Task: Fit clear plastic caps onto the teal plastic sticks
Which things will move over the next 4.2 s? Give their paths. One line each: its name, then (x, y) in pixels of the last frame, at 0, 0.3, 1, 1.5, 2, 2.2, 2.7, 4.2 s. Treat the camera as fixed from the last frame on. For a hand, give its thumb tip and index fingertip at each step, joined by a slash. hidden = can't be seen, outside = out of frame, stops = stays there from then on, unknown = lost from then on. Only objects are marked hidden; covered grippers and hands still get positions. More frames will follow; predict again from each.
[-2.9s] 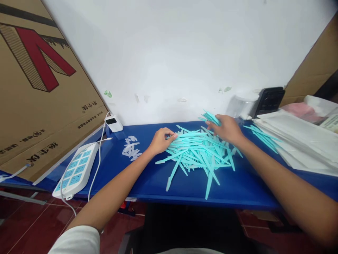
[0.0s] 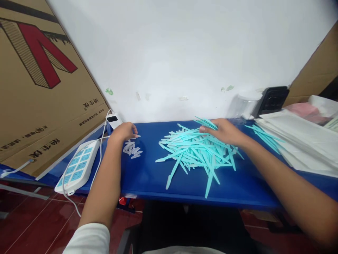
bunch of teal plastic sticks: (207, 124) (208, 120) (210, 120) (211, 118) (204, 126) stops
clear plastic cap: (137, 136) (138, 137) (168, 124) (175, 130) (179, 131) stops
left hand: (138, 138)/(136, 135) (138, 138)/(138, 136) (169, 127)/(169, 125) (176, 129)/(173, 129) (181, 131)/(178, 132) (181, 133)/(179, 133) stops
right hand: (200, 128)/(202, 134) (202, 124)/(202, 130) (201, 123)/(209, 133) (203, 125)/(204, 134) (197, 134)/(200, 137) stops

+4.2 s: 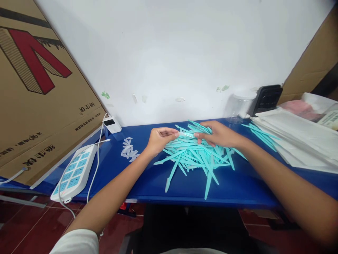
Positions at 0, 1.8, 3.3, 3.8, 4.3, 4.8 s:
bunch of teal plastic sticks: (202, 128) hidden (222, 115) (203, 127) (202, 129) (201, 130)
left hand: (180, 136)/(178, 133) (162, 132)/(162, 131) unknown

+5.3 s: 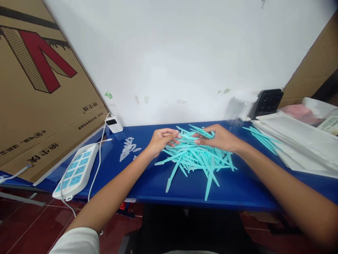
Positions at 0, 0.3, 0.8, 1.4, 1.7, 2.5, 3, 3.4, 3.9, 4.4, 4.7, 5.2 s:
bunch of teal plastic sticks: (203, 133) (203, 133) (203, 132) (201, 133) (202, 133) (209, 120) (206, 122) (205, 124) (203, 125) (201, 129) (201, 131) (198, 136)
clear plastic cap: (178, 135) (179, 136) (180, 136) (186, 141) (187, 143) hidden hidden hidden hidden hidden hidden hidden
clear plastic cap: hidden hidden hidden hidden hidden hidden hidden hidden (146, 142) (155, 142) (159, 133) (177, 144)
left hand: (178, 133)/(179, 134) (180, 135)/(180, 135) (180, 135)/(180, 135) (186, 140)/(185, 142) (188, 142)/(186, 145) (181, 138)/(179, 139) (141, 139)/(138, 136) (141, 153)/(139, 149) (148, 145)/(148, 139) (152, 146)/(150, 145) (159, 138)/(156, 139) (179, 148)/(176, 150)
right hand: (196, 143)/(192, 138) (195, 142)/(192, 139) (196, 142)/(194, 139) (194, 146)/(191, 144) (194, 146)/(192, 146) (204, 124)/(205, 132) (203, 125)/(208, 131) (202, 127)/(207, 133) (201, 128)/(206, 134) (197, 133)/(204, 138) (196, 136)/(203, 141) (195, 142)/(202, 146)

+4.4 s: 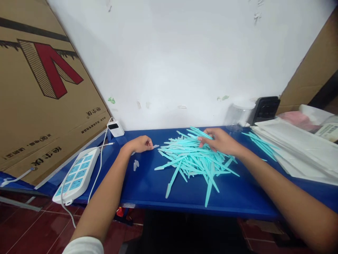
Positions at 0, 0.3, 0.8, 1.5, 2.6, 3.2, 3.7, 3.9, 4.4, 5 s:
bunch of teal plastic sticks: (201, 134) (201, 136) (198, 141) (199, 141) (208, 125) (204, 133) (205, 133) (203, 133) (196, 140) (198, 140)
clear plastic cap: (156, 146) (160, 138) (178, 149) (179, 148) hidden hidden hidden hidden hidden hidden
clear plastic cap: hidden hidden hidden hidden hidden hidden (148, 158) (160, 142) (170, 139) (173, 141)
left hand: (153, 150)/(151, 150) (160, 142)/(157, 143) (180, 153)/(177, 154) (180, 150)/(177, 153) (177, 140)/(173, 142) (140, 155)/(139, 148) (149, 161)/(146, 159) (162, 145)/(160, 143) (171, 136)/(168, 139) (174, 140)/(172, 141)
right hand: (197, 139)/(204, 144) (196, 141)/(203, 147) (195, 147)/(202, 151) (196, 149)/(203, 152) (204, 129)/(208, 137) (200, 137)/(205, 143) (199, 136)/(208, 143) (198, 137)/(207, 145) (193, 144)/(198, 153) (195, 145)/(199, 153)

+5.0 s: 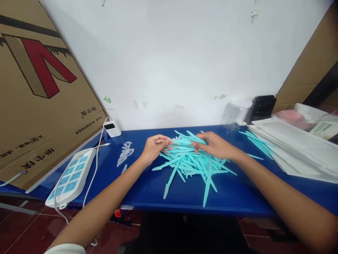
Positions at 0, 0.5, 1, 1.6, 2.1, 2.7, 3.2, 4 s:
bunch of teal plastic sticks: (195, 139) (195, 140) (194, 141) (196, 134) (201, 131) (200, 131) (199, 132) (197, 134)
clear plastic cap: (171, 141) (172, 143) (176, 145) hidden hidden hidden hidden hidden
clear plastic cap: hidden hidden hidden hidden hidden (144, 153) (175, 131) (177, 133)
left hand: (171, 140)/(169, 141) (172, 141)/(171, 143) (176, 144)/(173, 146) (173, 142)/(171, 143) (147, 150)/(141, 148) (147, 156)/(145, 154) (177, 131)/(177, 131) (178, 132)/(177, 136)
right hand: (192, 144)/(197, 153) (192, 146)/(196, 154) (190, 147)/(195, 156) (193, 138)/(198, 140) (199, 133)/(204, 138) (197, 134)/(202, 140) (196, 134)/(200, 141) (195, 138)/(200, 144)

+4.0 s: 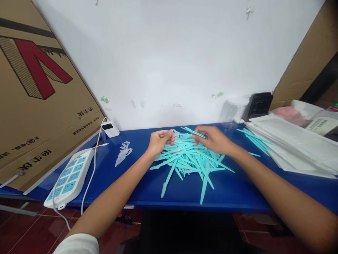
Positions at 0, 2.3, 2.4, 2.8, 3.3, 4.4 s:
bunch of teal plastic sticks: (194, 133) hidden (229, 124) (215, 125) (205, 128) (203, 129)
left hand: (175, 131)/(174, 135) (174, 135)/(173, 138) (174, 135)/(173, 139) (171, 136)/(169, 139) (129, 151)/(126, 146) (161, 136)/(161, 133)

